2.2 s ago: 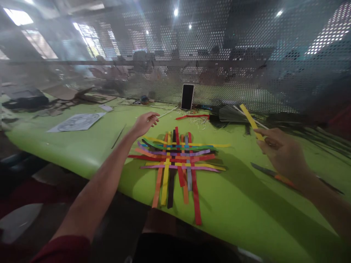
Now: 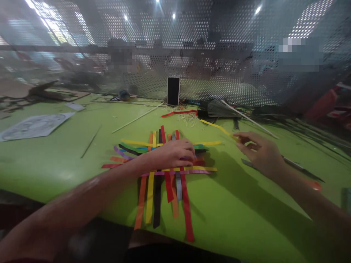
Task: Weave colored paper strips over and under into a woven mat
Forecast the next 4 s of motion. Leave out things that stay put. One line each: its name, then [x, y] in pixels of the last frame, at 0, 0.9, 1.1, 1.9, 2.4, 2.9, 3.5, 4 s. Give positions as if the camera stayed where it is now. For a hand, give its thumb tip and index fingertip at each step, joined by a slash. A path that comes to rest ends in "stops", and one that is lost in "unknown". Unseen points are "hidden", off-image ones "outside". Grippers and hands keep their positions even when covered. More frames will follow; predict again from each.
long yellow paper strip: [236, 137] [232, 147] [232, 146] [231, 151] [228, 159] [228, 160] [223, 153] [229, 145]
left hand: [193, 163]/[193, 163] [193, 164]/[197, 161] [193, 160]/[197, 158] [179, 167]/[177, 164] [179, 173]/[174, 166] [187, 138]/[184, 131] [177, 130]/[173, 130] [176, 126]/[172, 126]
right hand: [235, 143]/[232, 137] [229, 149]/[226, 142] [230, 148]/[227, 143] [229, 153]/[225, 142] [227, 164]/[220, 154] [229, 159]/[224, 157] [229, 160]/[224, 156] [233, 141]/[232, 151]

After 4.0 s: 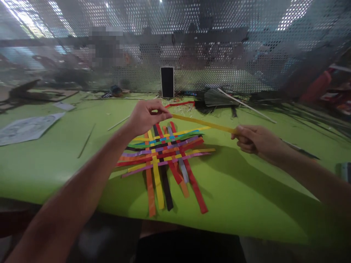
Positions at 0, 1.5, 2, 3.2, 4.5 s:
long yellow paper strip: [230, 131] [236, 159] [235, 163] [226, 172] [224, 202]
left hand: [175, 116]/[170, 116] [190, 141]/[191, 138] [182, 154]/[187, 159] [181, 154]/[186, 160] [180, 152]/[186, 156]
right hand: [233, 127]/[233, 137] [221, 154]/[211, 148] [218, 157]/[206, 155] [212, 163]/[198, 161] [200, 173]/[198, 170]

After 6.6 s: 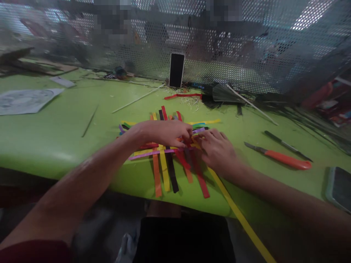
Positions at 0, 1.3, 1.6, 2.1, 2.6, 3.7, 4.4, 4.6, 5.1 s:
long yellow paper strip: [222, 188] [216, 186] [219, 185] [219, 186] [221, 188] [225, 189] [230, 181] stops
left hand: [186, 144]/[183, 148] [184, 145]/[188, 145] [185, 146]/[188, 146] [185, 146]/[189, 145] [183, 144]/[187, 144] [184, 143]/[188, 142] [183, 143]/[189, 141] [183, 145]/[192, 140] [183, 145]/[192, 139]
right hand: [197, 146]/[196, 141] [203, 148]/[199, 144] [203, 148]/[199, 144] [199, 149]/[196, 146] [197, 149]/[192, 147] [202, 146]/[196, 146] [202, 147]/[195, 145] [196, 149]/[194, 141] [204, 149]/[197, 145]

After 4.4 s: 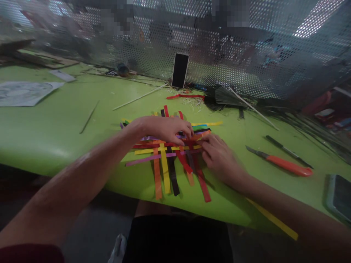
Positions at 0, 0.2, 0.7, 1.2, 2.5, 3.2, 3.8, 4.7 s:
long yellow paper strip: [231, 186] [230, 184] [229, 184] [215, 189] [204, 184] [205, 183] [211, 181] [211, 181]
right hand: [204, 149]/[196, 147] [198, 151]/[195, 143] [206, 151]/[198, 146] [199, 151]/[195, 139] [196, 153]/[192, 142] [199, 149]/[194, 143] [198, 146]/[194, 142] [193, 149]/[193, 136]

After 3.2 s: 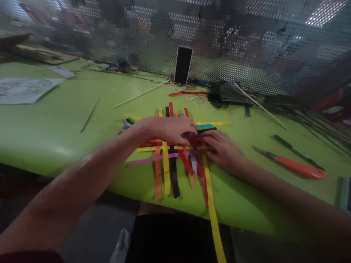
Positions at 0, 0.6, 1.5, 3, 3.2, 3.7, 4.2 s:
long yellow paper strip: [209, 184] [216, 183] [216, 183] [211, 184] [210, 181] [213, 181] [214, 177]
right hand: [203, 149]/[198, 142] [202, 145]/[198, 141] [197, 149]/[197, 135] stops

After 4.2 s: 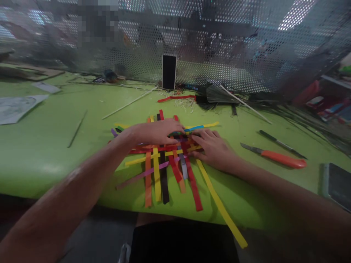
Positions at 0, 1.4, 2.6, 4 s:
long yellow paper strip: [206, 177] [202, 171] [195, 159] [195, 157]
right hand: [189, 151]/[188, 137] [198, 173]/[192, 157] [190, 160]/[180, 158] [194, 145]/[187, 142]

